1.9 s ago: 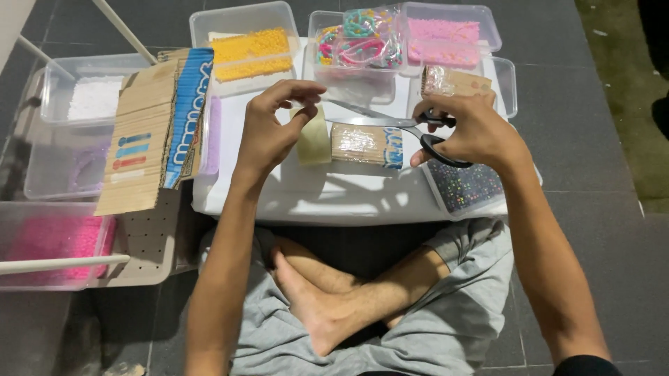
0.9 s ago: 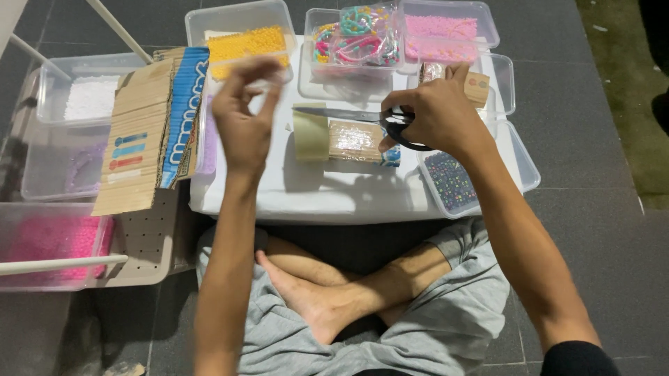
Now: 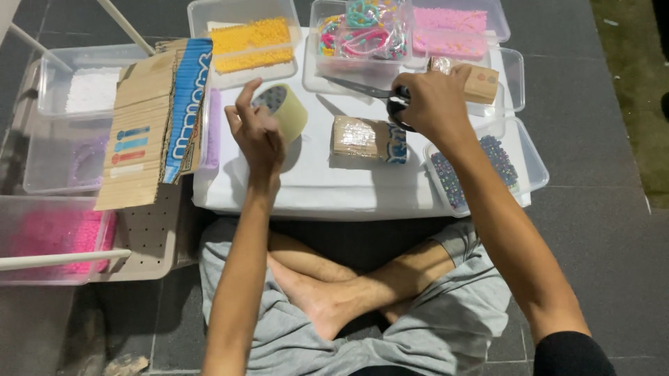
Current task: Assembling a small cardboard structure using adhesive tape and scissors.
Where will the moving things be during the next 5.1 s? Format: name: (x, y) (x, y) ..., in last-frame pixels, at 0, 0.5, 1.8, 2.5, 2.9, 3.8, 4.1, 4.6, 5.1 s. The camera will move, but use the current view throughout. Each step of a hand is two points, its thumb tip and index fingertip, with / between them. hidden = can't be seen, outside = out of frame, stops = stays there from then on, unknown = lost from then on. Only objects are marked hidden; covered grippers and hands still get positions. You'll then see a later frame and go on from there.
black-handled scissors: (378, 94) (339, 91) stops
roll of clear tape: (280, 113) (273, 117) (269, 126) (269, 126) (269, 126) (269, 126) (269, 126) (260, 118) (296, 125)
taped cardboard packet with blue end: (368, 140) (368, 140) (358, 139) (358, 139) (357, 136) (353, 136) (354, 141) (358, 137) (362, 140)
left hand: (273, 111)/(260, 83) (316, 149)/(290, 104) (356, 147)/(359, 133) (351, 143)/(353, 134) (357, 152)/(360, 137) (345, 148)/(351, 127) (342, 150)/(351, 130) (303, 118)/(304, 119) (290, 95)/(299, 93)
right hand: (402, 108)/(393, 88) (365, 110)/(361, 91) (363, 144)/(362, 129) (359, 127)/(362, 124) (354, 120)/(361, 120) (348, 123)/(354, 124) (354, 127)/(357, 133) (356, 140)/(350, 124) (299, 161)/(308, 125)

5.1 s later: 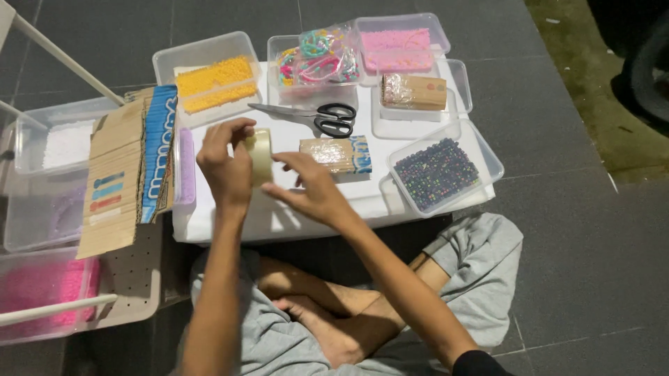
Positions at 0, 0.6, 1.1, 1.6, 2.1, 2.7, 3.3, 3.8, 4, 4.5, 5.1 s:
black-handled scissors: (309, 115) (309, 115) (309, 115) (309, 115) (309, 115) (309, 115) (293, 117) (322, 119) (350, 111) (367, 135) (346, 141)
roll of clear tape: (256, 157) (272, 173) (271, 175) (274, 177) (275, 176) (266, 169) (257, 164) (259, 165) (259, 162) (262, 169) (263, 168)
left hand: (250, 129)/(256, 127) (266, 117)/(272, 118) (244, 120)/(281, 122) (277, 161)/(275, 150) (265, 144)/(273, 154) (255, 123)/(269, 125) (269, 122)/(272, 117) (266, 120)/(264, 111) (267, 118)/(263, 111) (268, 123)/(264, 115) (272, 127)/(275, 105)
right hand: (265, 189)/(271, 155) (278, 207)/(273, 191) (277, 154)/(274, 147) (275, 158)/(261, 140) (268, 202)/(289, 141) (265, 198)/(284, 142) (322, 129)/(322, 111) (342, 135)/(329, 104) (364, 170)/(358, 104) (389, 183)/(382, 127) (361, 190)/(358, 137)

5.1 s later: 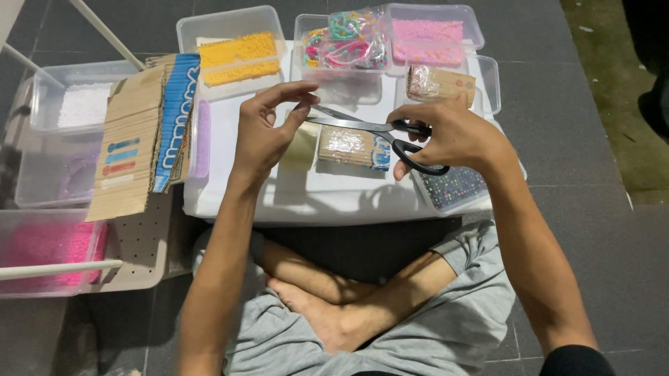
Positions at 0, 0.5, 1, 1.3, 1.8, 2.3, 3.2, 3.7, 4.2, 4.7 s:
black-handled scissors: (383, 128) (381, 126) (367, 122) (357, 116) (348, 117) (343, 111) (364, 117) (395, 113) (341, 89) (339, 100)
roll of clear tape: (300, 146) (304, 146) (309, 147) (303, 141) (295, 138) (296, 138) (311, 123) (262, 131) (247, 126) (254, 132)
left hand: (310, 104)/(318, 82) (310, 99)/(316, 75) (320, 104)/(327, 81) (307, 101)/(293, 66) (296, 96)/(292, 98) (283, 95)/(280, 97) (259, 98)/(284, 86) (246, 125)/(250, 110) (292, 139)/(261, 121) (338, 128)/(333, 127)
right hand: (392, 181)/(393, 126) (388, 186)/(391, 119) (374, 174)/(381, 116) (369, 150)/(368, 106) (351, 152)/(361, 113) (336, 159)/(357, 106) (360, 160)/(377, 112) (396, 152)/(405, 106) (360, 109)/(354, 79) (340, 97)/(337, 112)

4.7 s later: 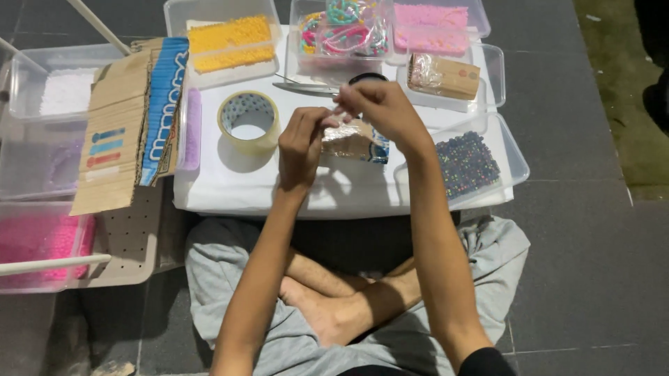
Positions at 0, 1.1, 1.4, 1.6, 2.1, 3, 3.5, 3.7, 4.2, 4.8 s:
taped cardboard packet with blue end: (354, 140) (348, 140) (346, 142) (348, 143) (347, 143) (344, 143) (345, 145) (345, 146) (341, 150) (340, 152)
left hand: (338, 119)/(332, 118) (340, 141)/(340, 118) (335, 116)/(337, 106) (334, 120)/(337, 116) (333, 118)/(335, 119) (335, 127)/(333, 120) (330, 116)/(330, 122) (331, 117)/(331, 124) (326, 117)/(327, 127) (325, 117)/(325, 126)
right hand: (340, 86)/(336, 103) (337, 117)/(348, 114) (338, 118)/(357, 105) (338, 117)/(360, 101) (337, 127)/(343, 114) (349, 140)/(340, 127) (348, 135)/(335, 130) (342, 111)/(334, 95) (328, 112)/(335, 129) (326, 115)/(334, 128)

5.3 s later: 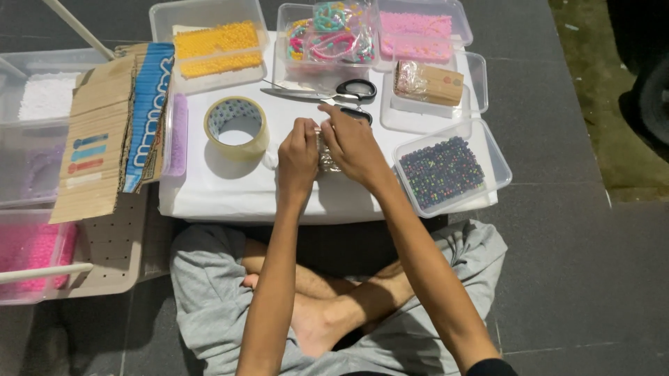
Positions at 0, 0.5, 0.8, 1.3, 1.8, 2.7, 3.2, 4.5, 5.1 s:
taped cardboard packet with blue end: (329, 155) (331, 147) (396, 69) (416, 81) (433, 89) stops
corrugated cardboard sheet with colored marks: (94, 140) (94, 140) (94, 140) (94, 140) (94, 140) (94, 140) (94, 140) (150, 128) (118, 49)
left hand: (310, 123)/(315, 132) (295, 125)/(311, 100) (314, 124)/(334, 130) (330, 130)/(331, 135) (344, 141)/(344, 140) (328, 155)/(345, 120) (176, 107)/(156, 93) (207, 156)/(167, 133) (115, 114)/(100, 87)
right hand: (324, 123)/(318, 111) (344, 159)/(338, 136) (397, 91)/(408, 72) (406, 99)/(423, 81) (398, 105)/(386, 95) (342, 124)/(329, 146) (323, 144)/(320, 143) (323, 148)/(321, 144) (326, 152)/(323, 149)

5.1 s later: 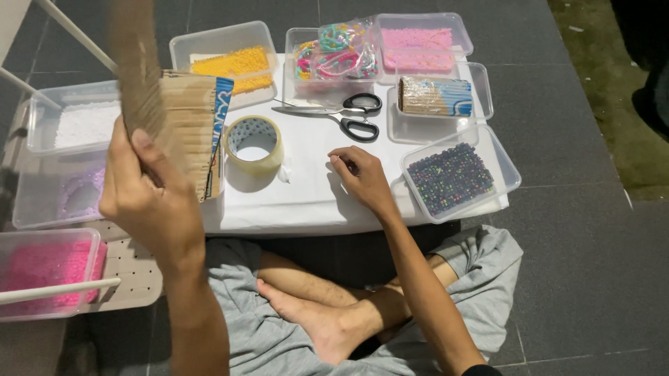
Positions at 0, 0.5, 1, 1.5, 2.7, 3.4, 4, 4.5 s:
corrugated cardboard sheet with colored marks: (141, 78) (335, 150) (333, 152) (333, 147) (333, 156) (338, 156) (340, 165) (336, 164)
small bag of colorful bead bracelets: (341, 37) (341, 37) (341, 37) (341, 37) (344, 129) (335, 134) (338, 161) (332, 159)
left hand: (138, 135)/(125, 113) (304, 154)/(296, 135) (326, 175)/(322, 153) (341, 127)/(335, 124) (348, 148)/(351, 141) (324, 131)/(295, 94) (324, 151)/(322, 141) (313, 151)/(321, 137)
right hand: (333, 161)/(330, 158) (377, 132)/(376, 114) (334, 159)/(330, 131) (333, 156)/(327, 135) (359, 132)/(360, 119) (353, 143)/(368, 118) (348, 142)/(344, 129) (344, 151)/(348, 131)

